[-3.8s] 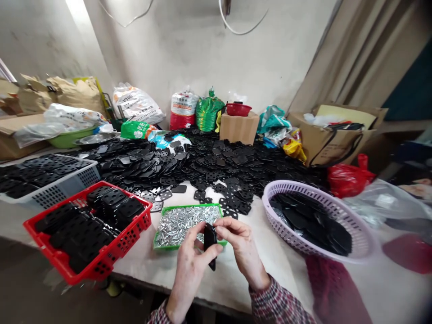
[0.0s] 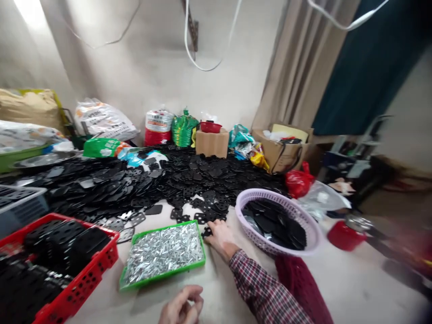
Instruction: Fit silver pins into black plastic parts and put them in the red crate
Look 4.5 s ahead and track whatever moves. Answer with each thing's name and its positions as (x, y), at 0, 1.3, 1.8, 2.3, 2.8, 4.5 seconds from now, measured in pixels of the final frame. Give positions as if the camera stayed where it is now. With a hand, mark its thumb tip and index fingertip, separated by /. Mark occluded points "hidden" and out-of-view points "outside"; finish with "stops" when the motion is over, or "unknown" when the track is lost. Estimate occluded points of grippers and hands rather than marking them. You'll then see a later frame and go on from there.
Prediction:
black perforated plastic plate: (207, 232) hidden (198, 274) (199, 264) (193, 252) (183, 246)
solid black plastic cover: hidden hidden (278, 216) (245, 222) (204, 254) (186, 250)
right hand: (208, 238)/(209, 230) (280, 223)/(280, 220) (286, 218)/(279, 204) (250, 219)/(246, 219) (207, 248)/(206, 249) (189, 268)/(181, 263)

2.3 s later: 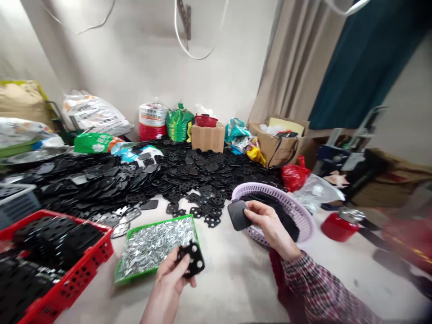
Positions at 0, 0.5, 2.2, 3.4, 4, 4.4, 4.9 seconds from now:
black perforated plastic plate: (192, 258) (186, 247) (176, 241) hidden hidden hidden hidden
solid black plastic cover: (239, 215) (197, 248) (179, 244) (151, 276) (153, 273) (164, 270) (172, 266)
small silver pin: hidden hidden hidden hidden (176, 233) (174, 244) (180, 240)
left hand: (192, 256)/(190, 253) (188, 247)/(184, 249) unknown
right hand: (244, 212)/(240, 212) (200, 242)/(199, 243) (181, 262)/(173, 258) (181, 245)/(180, 251) (178, 233)/(174, 238) (176, 243)/(176, 239) (184, 237)/(179, 237)

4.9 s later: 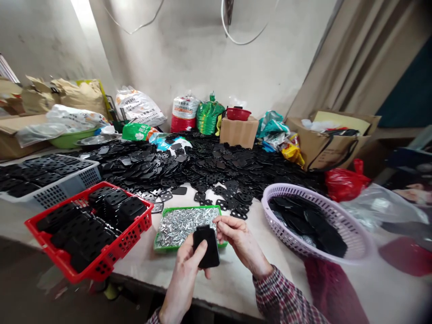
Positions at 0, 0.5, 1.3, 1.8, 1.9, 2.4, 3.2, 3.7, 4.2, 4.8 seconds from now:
black perforated plastic plate: hidden hidden hidden (184, 254) (184, 255) hidden hidden hidden hidden (138, 272)
solid black plastic cover: (207, 247) (207, 250) (207, 262) (187, 255) (186, 255) (192, 249) (200, 240) (200, 237) (199, 248) (138, 274)
small silver pin: hidden hidden hidden hidden hidden (209, 221) (208, 226) (209, 230) hidden hidden
left hand: (206, 240)/(209, 230) (208, 242)/(210, 234) (192, 250)/(194, 241) (181, 243)/(180, 233) (185, 243)/(180, 232) (199, 241)/(189, 229) (209, 236)/(197, 222) (208, 237)/(198, 221) (207, 243)/(199, 227) (131, 250)/(155, 245)
right hand: (219, 224)/(213, 223) (216, 230)/(211, 218) (211, 238)/(200, 222) (203, 234)/(203, 240) (204, 233)/(202, 239) (210, 221)/(208, 220) (211, 227)/(207, 227) (215, 230)/(206, 216) (206, 236)/(201, 225) (135, 252)/(138, 249)

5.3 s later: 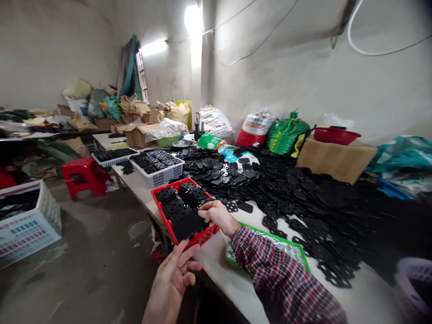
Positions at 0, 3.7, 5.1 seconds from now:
right hand: (201, 213)/(198, 214) outside (338, 292)/(333, 290)

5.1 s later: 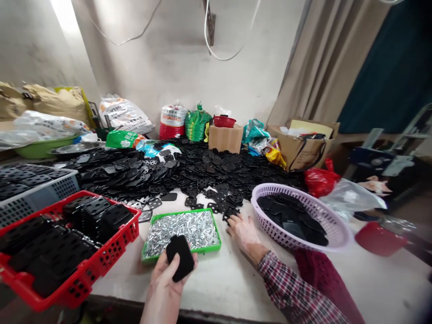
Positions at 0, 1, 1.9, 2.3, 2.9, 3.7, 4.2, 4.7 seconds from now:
solid black plastic cover: (180, 257) (175, 262) (186, 259) (192, 266) (207, 258) (218, 258) (215, 257) (215, 250)
black perforated plastic plate: hidden (231, 223) (243, 238) (223, 260) (209, 259) (198, 245) (204, 250) (205, 249)
left hand: (182, 253)/(178, 243) (172, 255)/(170, 249) (178, 257)/(175, 248) (188, 257)/(187, 248) (199, 247)/(203, 238) (190, 241)/(195, 235) (201, 244)/(203, 239) (208, 250)/(203, 244)
right hand: (231, 227)/(229, 228) (232, 218)/(232, 220) (248, 244)/(239, 230) (228, 255)/(225, 241) (217, 253)/(213, 239) (221, 254)/(221, 236) (217, 253)/(218, 234) (221, 246)/(214, 240)

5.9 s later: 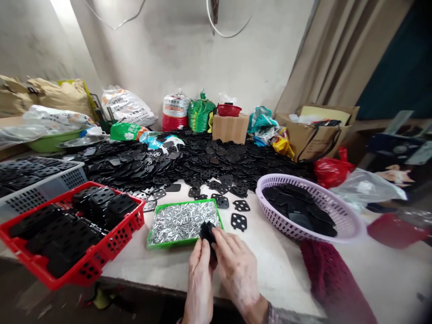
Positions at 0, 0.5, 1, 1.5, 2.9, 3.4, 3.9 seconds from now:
solid black plastic cover: (209, 238) (212, 251) (204, 255) (205, 254) (234, 253) (205, 253) (195, 258)
black perforated plastic plate: (207, 234) (210, 247) hidden hidden hidden hidden hidden
black perforated plastic plate: (239, 221) (239, 221) (239, 221) (238, 226) hidden (234, 232) (234, 232)
left hand: (206, 244)/(202, 238) (206, 244)/(202, 233) (197, 243)/(197, 238) (198, 243)/(196, 239) (232, 246)/(228, 236) (201, 243)/(204, 238) (193, 249)/(192, 244)
right hand: (221, 245)/(212, 230) (219, 241)/(215, 231) (229, 231)/(224, 226) (242, 223)/(239, 216) (284, 196)/(283, 195) (288, 197)/(282, 190) (205, 229)/(206, 232)

